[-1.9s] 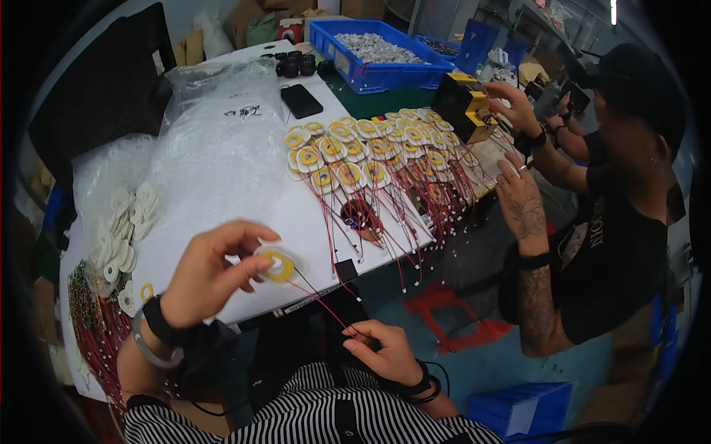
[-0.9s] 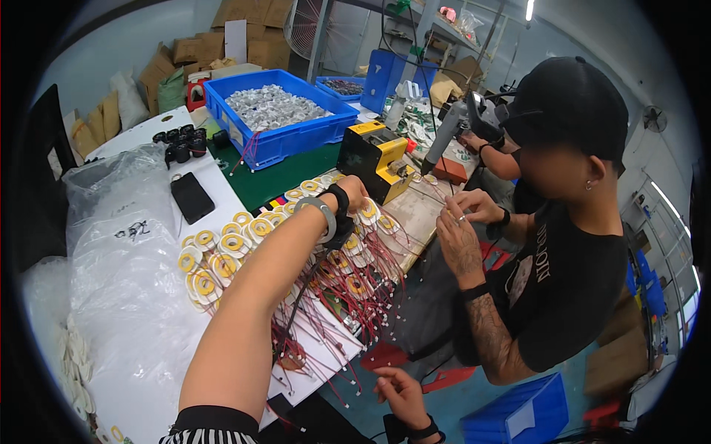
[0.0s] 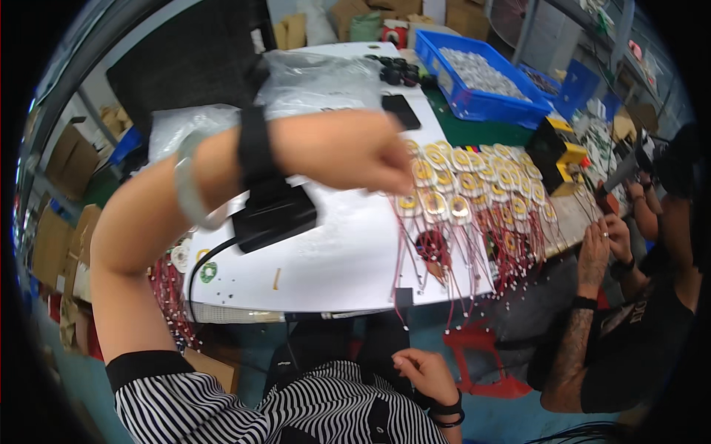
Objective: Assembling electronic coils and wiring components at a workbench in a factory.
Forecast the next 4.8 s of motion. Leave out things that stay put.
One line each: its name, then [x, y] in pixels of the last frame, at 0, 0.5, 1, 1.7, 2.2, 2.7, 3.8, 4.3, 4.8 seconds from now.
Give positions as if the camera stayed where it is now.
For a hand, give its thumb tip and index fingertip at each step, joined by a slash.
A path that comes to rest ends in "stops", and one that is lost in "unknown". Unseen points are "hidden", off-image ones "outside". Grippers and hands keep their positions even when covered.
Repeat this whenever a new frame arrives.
green and yellow circuit ring strip with wires: hidden hidden hidden [111, 208] [99, 237] [83, 289] [195, 321] [153, 245] [373, 309]
left hand: [403, 191]/[398, 184] [231, 196]/[233, 171] [143, 227]/[135, 227] [112, 235]/[108, 233] [93, 258]/[90, 248] [90, 302]/[86, 295] [155, 309]/[152, 303] [149, 306]/[149, 294] [141, 300]/[145, 293]
right hand: [398, 361]/[398, 357] [349, 361]/[351, 349] [340, 356]/[340, 345] [338, 361]/[339, 351] [322, 365]/[319, 354] [300, 363]/[300, 352] [201, 331]/[189, 319] [154, 228]/[150, 216] [404, 224]/[342, 217]

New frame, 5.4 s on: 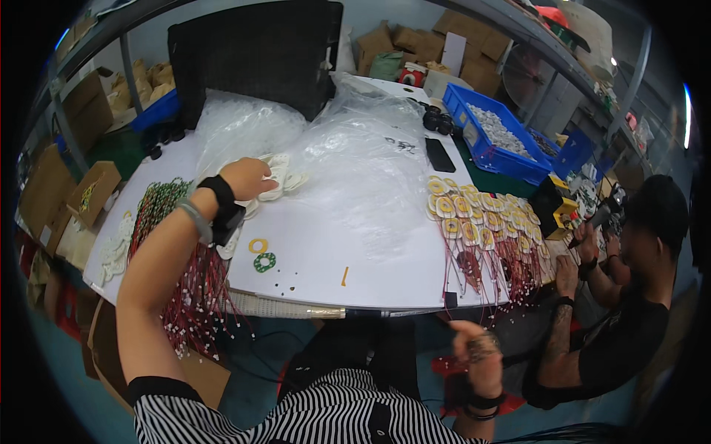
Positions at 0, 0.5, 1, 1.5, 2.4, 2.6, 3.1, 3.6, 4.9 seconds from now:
green and yellow circuit ring strip with wires: [478, 347] [418, 350] [408, 345] [404, 344] [419, 345] [421, 342] [418, 342] [415, 345] [412, 347]
white plastic disc housing: hidden [299, 178] [333, 251] stops
clear plastic ring: hidden hidden hidden hidden [402, 311] [410, 337] [406, 337] [402, 341] [398, 344]
left hand: [270, 189]/[267, 181] [303, 205]/[295, 179] [349, 230]/[348, 210] [343, 220]/[345, 210] [394, 301]/[401, 291] [410, 332]/[420, 324] [404, 326]/[412, 324] [399, 330]/[410, 330] [396, 339]/[406, 332]
right hand: [483, 351]/[458, 325] [412, 355]/[410, 355] [405, 349]/[399, 349] [402, 347]/[396, 350] [415, 345]/[416, 330] [416, 344]/[425, 331] [413, 343]/[420, 333] [409, 346]/[416, 338] [405, 349]/[407, 338]

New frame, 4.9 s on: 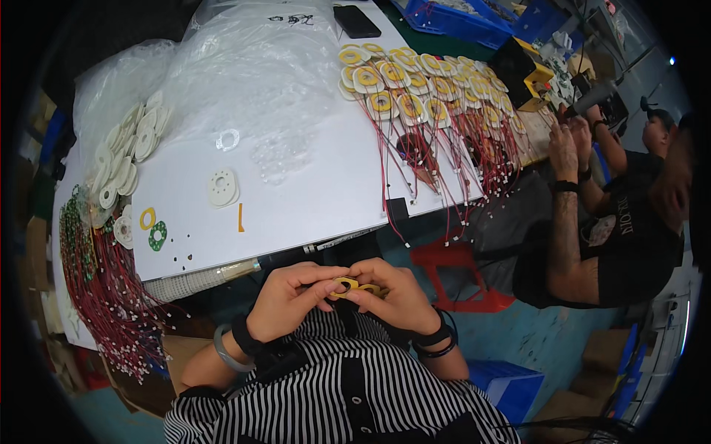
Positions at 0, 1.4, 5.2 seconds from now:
white plastic disc housing: [223, 186] [223, 186] [310, 274]
left hand: [333, 284]/[345, 269] [328, 289]/[332, 276] [299, 278]/[309, 261]
right hand: [350, 293]/[351, 274] [348, 291]/[347, 274] [328, 282]/[319, 278]

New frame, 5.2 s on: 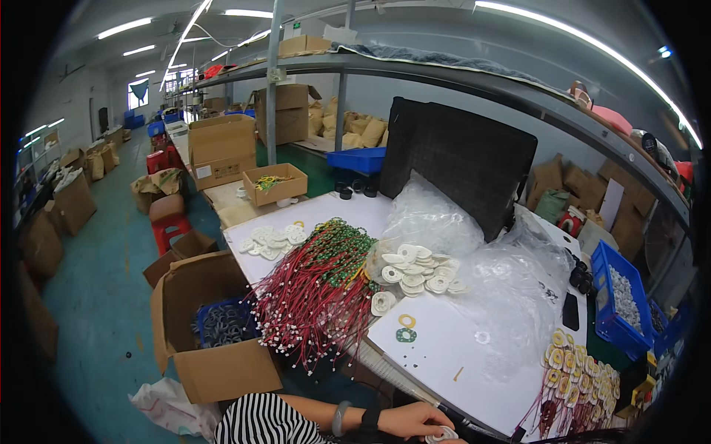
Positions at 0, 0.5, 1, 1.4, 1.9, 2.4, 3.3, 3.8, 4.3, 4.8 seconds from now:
white plastic disc housing: [441, 435] [431, 429] [422, 435] [447, 433] outside outside outside outside [539, 381] [532, 370]
left hand: [441, 431]/[450, 429] [432, 431]/[434, 428] [425, 424]/[427, 427] [444, 422]/[451, 427] [460, 438]/[462, 443] [463, 443]/outside outside outside [541, 390]/[541, 383] [534, 370]/[537, 360]
right hand: outside/[425, 443] outside/[418, 442] outside/[413, 437] outside outside outside outside outside outside outside

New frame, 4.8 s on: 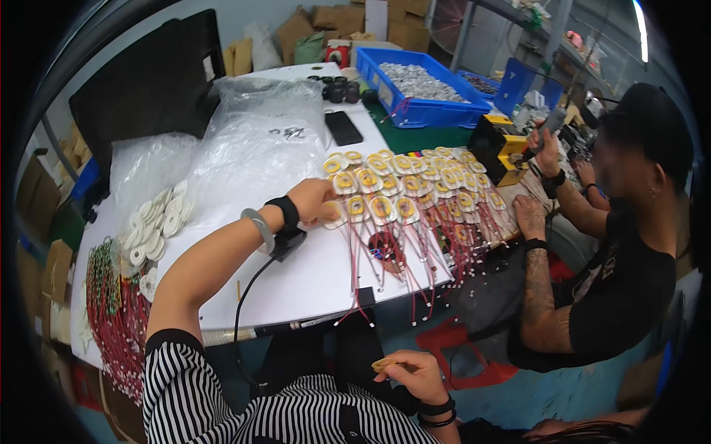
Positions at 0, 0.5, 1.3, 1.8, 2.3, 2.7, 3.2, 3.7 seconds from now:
green and yellow circuit ring strip with wires: [387, 363] [366, 359] [341, 361] [334, 363] [339, 362] [339, 361] [337, 350] [331, 352]
white plastic disc housing: hidden hidden hidden [191, 279] [202, 281] [212, 282] [228, 284] [228, 284]
clear plastic ring: hidden hidden hidden hidden hidden [263, 235] [297, 326] [315, 342]
left hand: [334, 212]/[330, 200] [208, 277]/[211, 269] [150, 286]/[149, 277] [178, 277]/[176, 274] [272, 259]/[275, 239] [262, 249]/[266, 222] [292, 337]/[298, 304] [313, 355]/[325, 326]
right hand: [387, 368]/[379, 361] [366, 363]/[359, 358] [340, 365]/[335, 361] [334, 367]/[328, 362] [340, 367]/[334, 361] [339, 365]/[335, 360] [340, 348]/[331, 338] [333, 350]/[328, 337]

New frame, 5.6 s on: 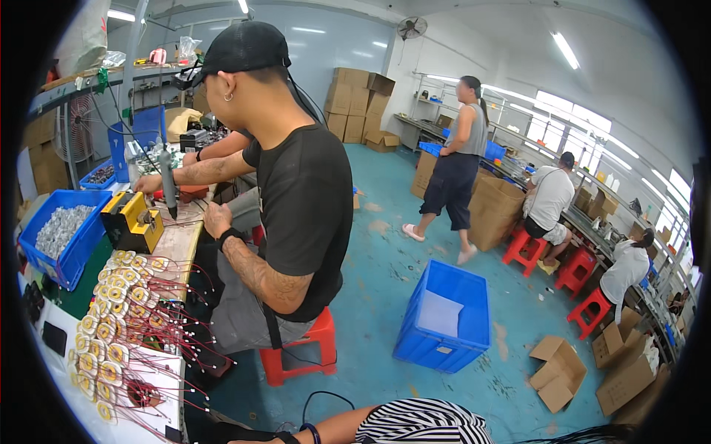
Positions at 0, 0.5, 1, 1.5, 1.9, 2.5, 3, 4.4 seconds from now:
green and yellow circuit ring strip with wires: hidden hidden outside outside outside outside outside [308, 357]
white plastic disc housing: hidden hidden outside outside outside outside outside [78, 305]
right hand: outside outside outside outside outside outside outside [311, 346]/[303, 352]

